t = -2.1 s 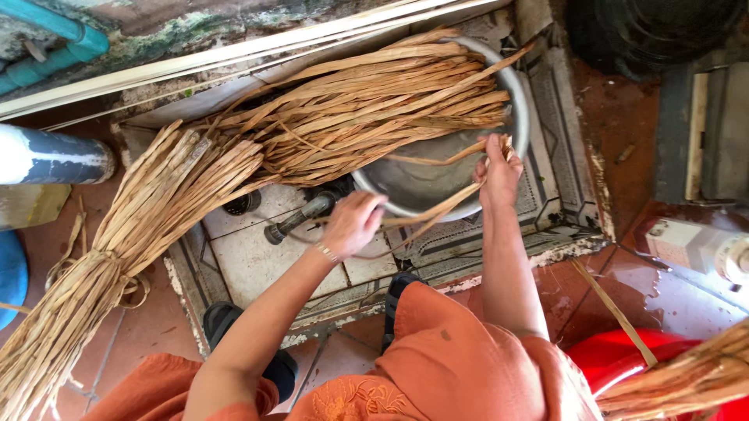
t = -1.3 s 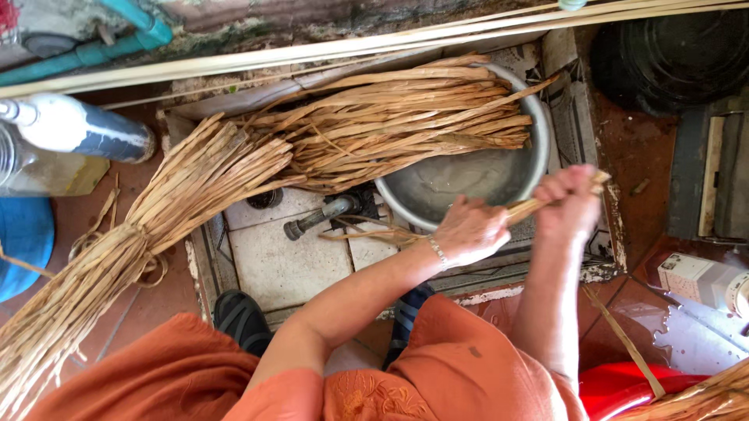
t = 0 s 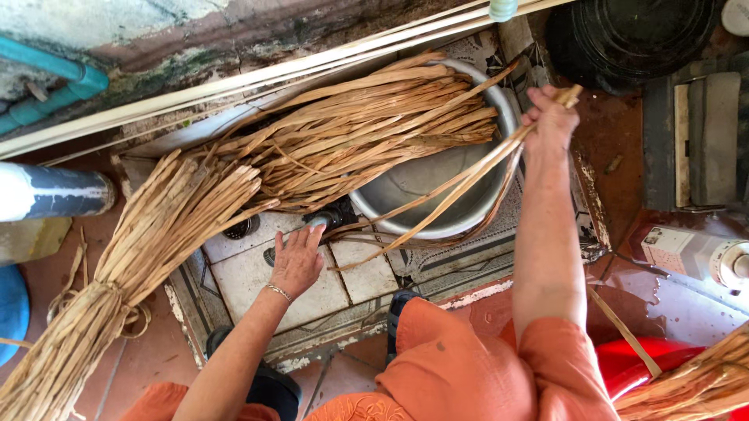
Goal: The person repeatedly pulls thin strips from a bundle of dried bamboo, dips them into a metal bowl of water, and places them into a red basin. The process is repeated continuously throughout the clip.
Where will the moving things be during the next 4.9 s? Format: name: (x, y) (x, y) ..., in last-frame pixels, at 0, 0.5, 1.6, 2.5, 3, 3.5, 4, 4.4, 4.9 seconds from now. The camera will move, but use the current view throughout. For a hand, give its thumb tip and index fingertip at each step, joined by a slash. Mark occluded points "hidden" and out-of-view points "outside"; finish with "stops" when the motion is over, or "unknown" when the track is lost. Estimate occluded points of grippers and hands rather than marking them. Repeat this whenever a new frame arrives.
small bunch of tan strips: (468, 181) (456, 163) (447, 207) (491, 212) (514, 200) (447, 193) (502, 178) (427, 190) (426, 180)
left hand: (318, 256)/(320, 227) (326, 267)/(329, 253) (482, 206)/(470, 207) (425, 248)/(420, 239) (340, 265)/(338, 262) (444, 264)/(442, 173) (376, 248)/(370, 240) (386, 195)/(385, 181) (383, 202)/(381, 197)
right hand: (536, 88)/(541, 85) (516, 57)/(514, 63) (536, 150)/(520, 155) (611, 139)/(592, 134) (674, 132)/(657, 124) (495, 119)/(477, 127) (739, 102)/(708, 116) (472, 171)/(467, 165) (432, 183)/(440, 174)

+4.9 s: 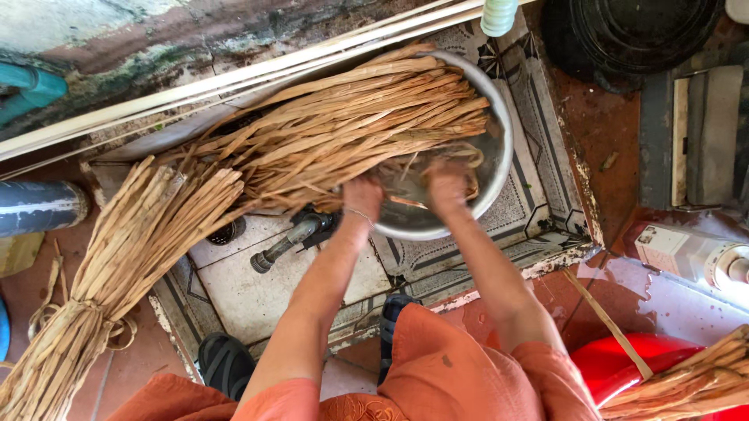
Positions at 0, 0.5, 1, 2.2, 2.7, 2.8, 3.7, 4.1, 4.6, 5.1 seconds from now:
small bunch of tan strips: (421, 170) (459, 174) (425, 118) outside outside outside (702, 387) stops
large loose bundle of tan strips: (345, 129) (345, 129) (345, 129) (345, 129) (345, 129) (345, 129) (345, 129) (345, 129) (345, 141) (352, 180)
left hand: (376, 192)/(374, 186) (408, 212)/(405, 168) (463, 75)/(468, 96) (450, 298)/(474, 263) (367, 189)/(374, 179) (364, 192)/(372, 183) (324, 205)/(319, 165) (341, 158)/(320, 110) (363, 147)/(336, 108) (385, 198)/(361, 172)
right hand: (428, 172)/(436, 162) (462, 138)/(451, 142) (432, 201)/(502, 23) outside outside outside (590, 347)/(590, 342) (500, 306)/(499, 296) (481, 306)/(480, 297) (448, 281)/(445, 273)

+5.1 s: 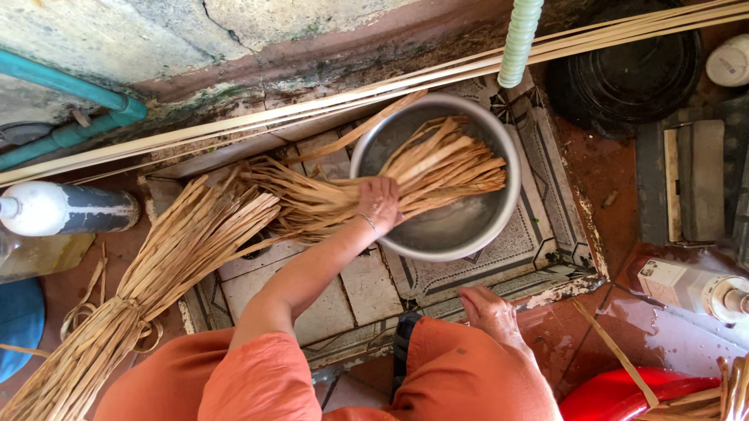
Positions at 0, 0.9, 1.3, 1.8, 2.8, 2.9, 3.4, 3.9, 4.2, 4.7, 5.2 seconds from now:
large loose bundle of tan strips: (374, 193) (378, 196) (383, 194) (390, 184) (376, 196) (376, 192) (371, 178) stops
thin bunch of tan strips: hidden hidden hidden hidden hidden hidden hidden (433, 208) (414, 248) (404, 259) (426, 257)
left hand: (403, 216)/(380, 189) (416, 226)/(399, 159) (389, 207)/(398, 171) (404, 194)/(398, 170) (402, 245)/(409, 207) (395, 238)/(407, 207) (405, 218)/(406, 199) (411, 218)/(410, 219) (406, 256)/(408, 244) (476, 233)/(467, 244) (472, 263)/(462, 260)
right hand: (462, 300)/(459, 291) (446, 274)/(445, 266) (434, 274)/(433, 266) (439, 261)/(436, 253) (431, 244)/(433, 200) (430, 238)/(428, 195) (426, 212)/(435, 184) (469, 204)/(506, 181) (469, 204)/(459, 201) (484, 213)/(480, 211) (542, 191)/(541, 197)

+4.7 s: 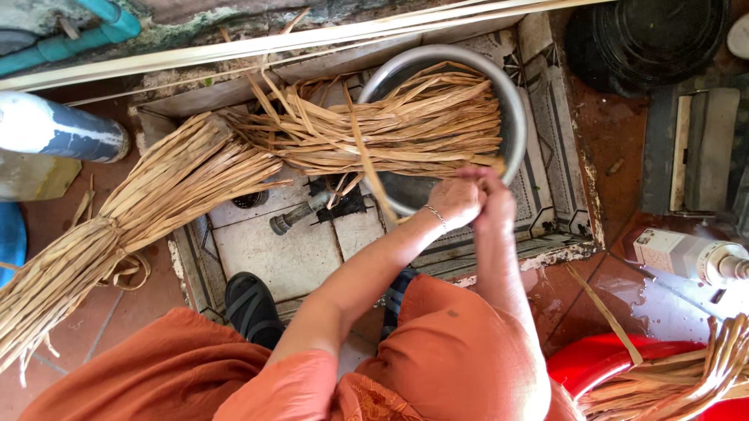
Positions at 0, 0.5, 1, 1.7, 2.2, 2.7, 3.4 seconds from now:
thin bunch of tan strips: (404, 219) (427, 218) (490, 212) (491, 221) (493, 184) (388, 206) (413, 205)
left hand: (481, 196)/(470, 207) (475, 224)/(464, 222) (440, 239)/(430, 232) (338, 270)/(333, 263) (351, 196)/(355, 176) (361, 184)/(365, 173) (400, 234)/(401, 219)
right hand: (491, 175)/(486, 174) (552, 157)/(550, 163) (627, 156)/(617, 145) (683, 173)/(671, 161) (596, 168)/(597, 154) (417, 202)/(408, 195) (450, 159)/(443, 160)

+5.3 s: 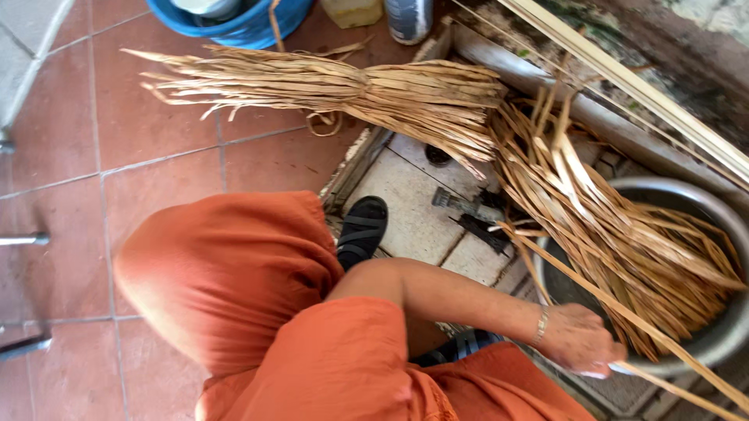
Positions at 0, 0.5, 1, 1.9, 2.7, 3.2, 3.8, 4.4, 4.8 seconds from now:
thin bunch of tan strips: (644, 333) (675, 373) (652, 387) (550, 343) (525, 327) (567, 351) outside (558, 368) (549, 332)
left hand: (606, 371)/(602, 360) (546, 347)/(545, 334) (476, 278)/(477, 274) (529, 276)/(533, 272) (571, 324)/(562, 329) (546, 355)/(532, 351) (467, 269)/(474, 266) (540, 276)/(547, 276) (502, 305)/(504, 301)

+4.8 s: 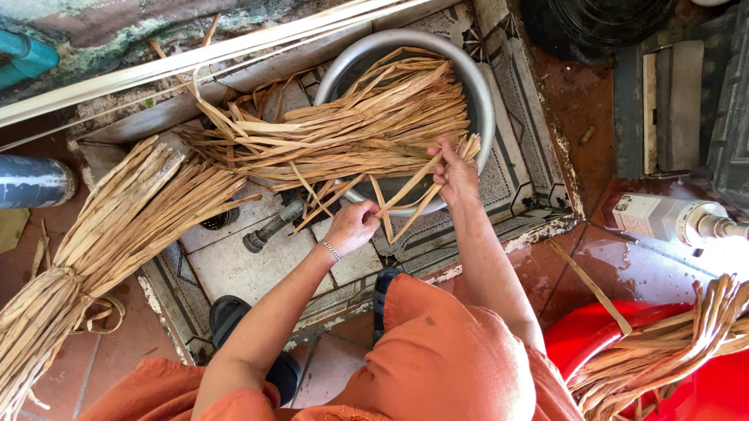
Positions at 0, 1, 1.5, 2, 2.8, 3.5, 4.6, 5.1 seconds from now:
thin bunch of tan strips: (415, 193) (455, 186) (506, 180) (538, 192) (479, 228) (452, 205) (476, 176) (505, 171)
left hand: (379, 217)/(378, 212) (450, 213)/(441, 210) (407, 244)/(400, 242) (339, 218)/(338, 210) (408, 180)/(414, 168) (456, 164)/(458, 170) (473, 207)/(464, 204) (428, 242)/(420, 235)
right hand: (446, 142)/(439, 141) (558, 140)/(544, 136) (645, 145)/(634, 137) (684, 138)/(665, 143) (507, 164)/(511, 164) (462, 148)/(456, 146) (559, 130)/(553, 124) (627, 124)/(613, 112)

